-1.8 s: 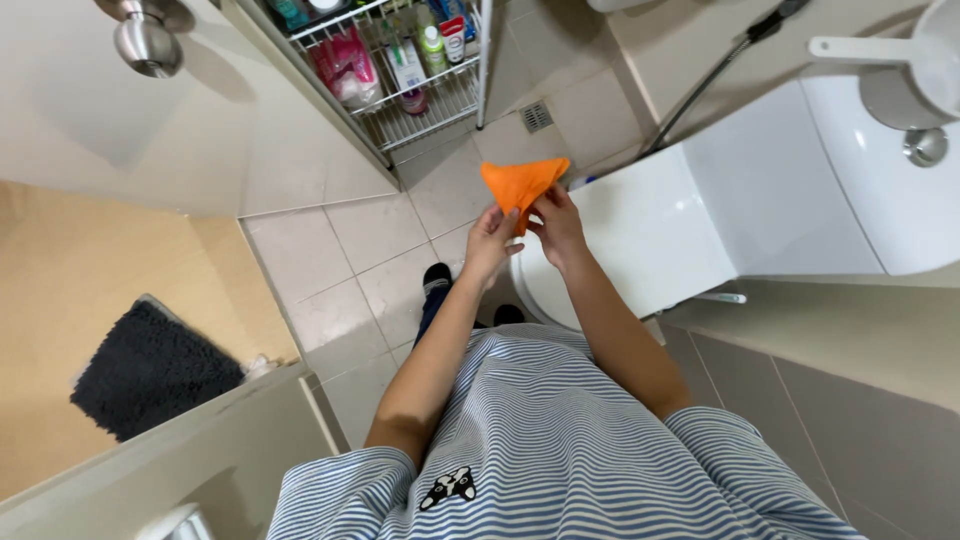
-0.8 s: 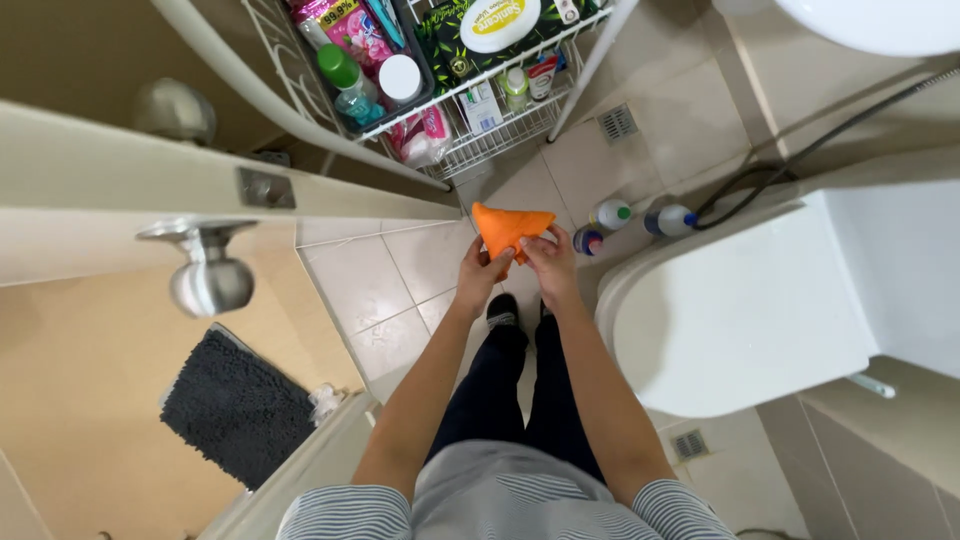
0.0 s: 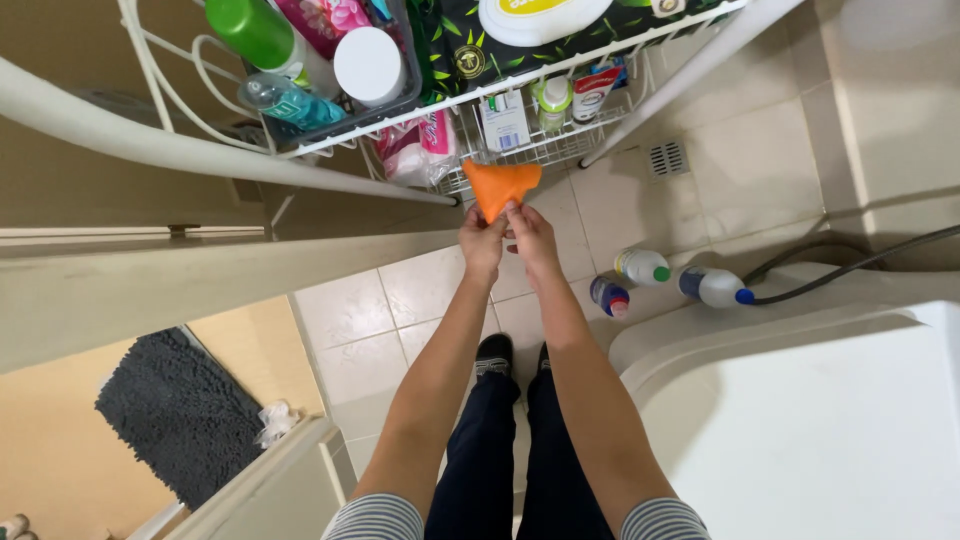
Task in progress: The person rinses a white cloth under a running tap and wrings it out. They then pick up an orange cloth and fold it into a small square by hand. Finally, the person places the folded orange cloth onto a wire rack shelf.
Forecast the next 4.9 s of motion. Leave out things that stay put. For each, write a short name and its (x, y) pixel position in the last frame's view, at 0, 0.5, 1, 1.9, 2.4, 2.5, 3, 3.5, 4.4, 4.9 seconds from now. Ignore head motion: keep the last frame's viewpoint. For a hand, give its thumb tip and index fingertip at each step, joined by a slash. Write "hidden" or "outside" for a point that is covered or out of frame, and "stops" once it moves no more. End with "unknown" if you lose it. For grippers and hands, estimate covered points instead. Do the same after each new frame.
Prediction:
orange cloth: (499, 186) (491, 162) (477, 138) (480, 141) stops
dark blue bottle with red cap: (609, 295) (609, 295) (609, 295) (609, 295) (609, 295) (609, 295) (609, 295) (623, 302) (585, 176) (584, 150)
left hand: (505, 210)/(495, 202) (502, 197)/(471, 177) (491, 167)/(462, 149) (509, 197)/(480, 161) (531, 259)/(522, 222) (540, 272)/(531, 234) (603, 327)/(601, 293) (577, 316)/(573, 290) (540, 265)/(538, 249) (535, 248)/(534, 237)
right hand: (510, 205)/(507, 205) (503, 187)/(496, 176) (489, 153)/(500, 133) (488, 163)/(488, 144) (539, 250)/(541, 226) (562, 274)/(568, 253) (633, 317)/(656, 310) (629, 312)/(642, 311) (603, 206)/(621, 189) (579, 156)/(600, 142)

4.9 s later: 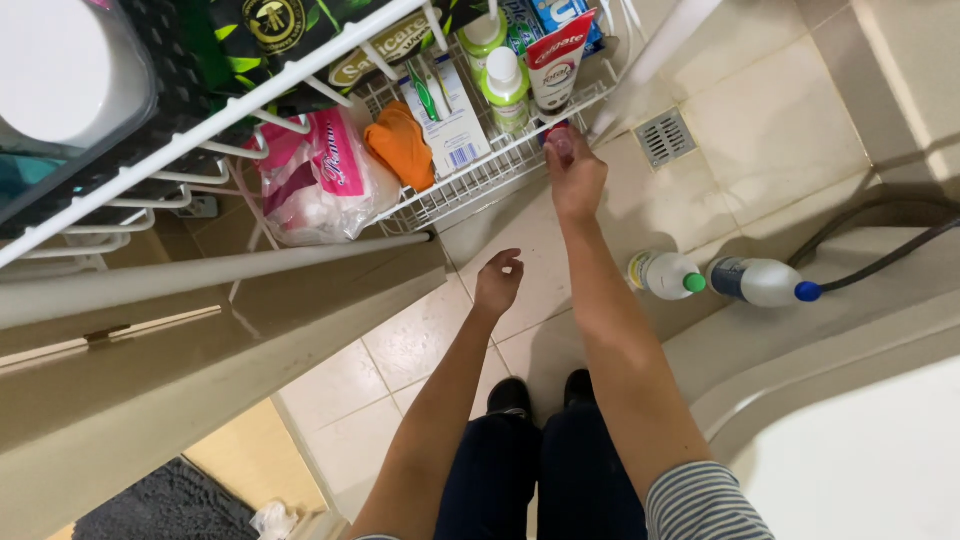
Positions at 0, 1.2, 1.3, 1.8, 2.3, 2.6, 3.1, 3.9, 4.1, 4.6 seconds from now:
dark blue bottle with red cap: (557, 139) (507, 167) (507, 167) (507, 167) (507, 167) (507, 167) (507, 167) hidden hidden hidden
white wire rack with toiletries: (315, 112) (315, 112) (315, 112) (315, 112) (315, 112) (315, 112) (315, 112) outside outside outside
beige door with metal knob: (180, 397) (180, 397) (180, 397) (66, 384) outside outside stops
left hand: (520, 264)/(517, 252) (498, 274)/(494, 259) (473, 277)/(465, 260) (414, 303)/(392, 286) (430, 425)/(406, 376) (422, 389)/(405, 372) outside unknown
right hand: (547, 145)/(569, 123) (627, 272)/(640, 275) (627, 285)/(637, 288) (586, 358)/(588, 349) (550, 440)/(555, 413) (499, 455)/(509, 413) (570, 263)/(666, 119) unknown

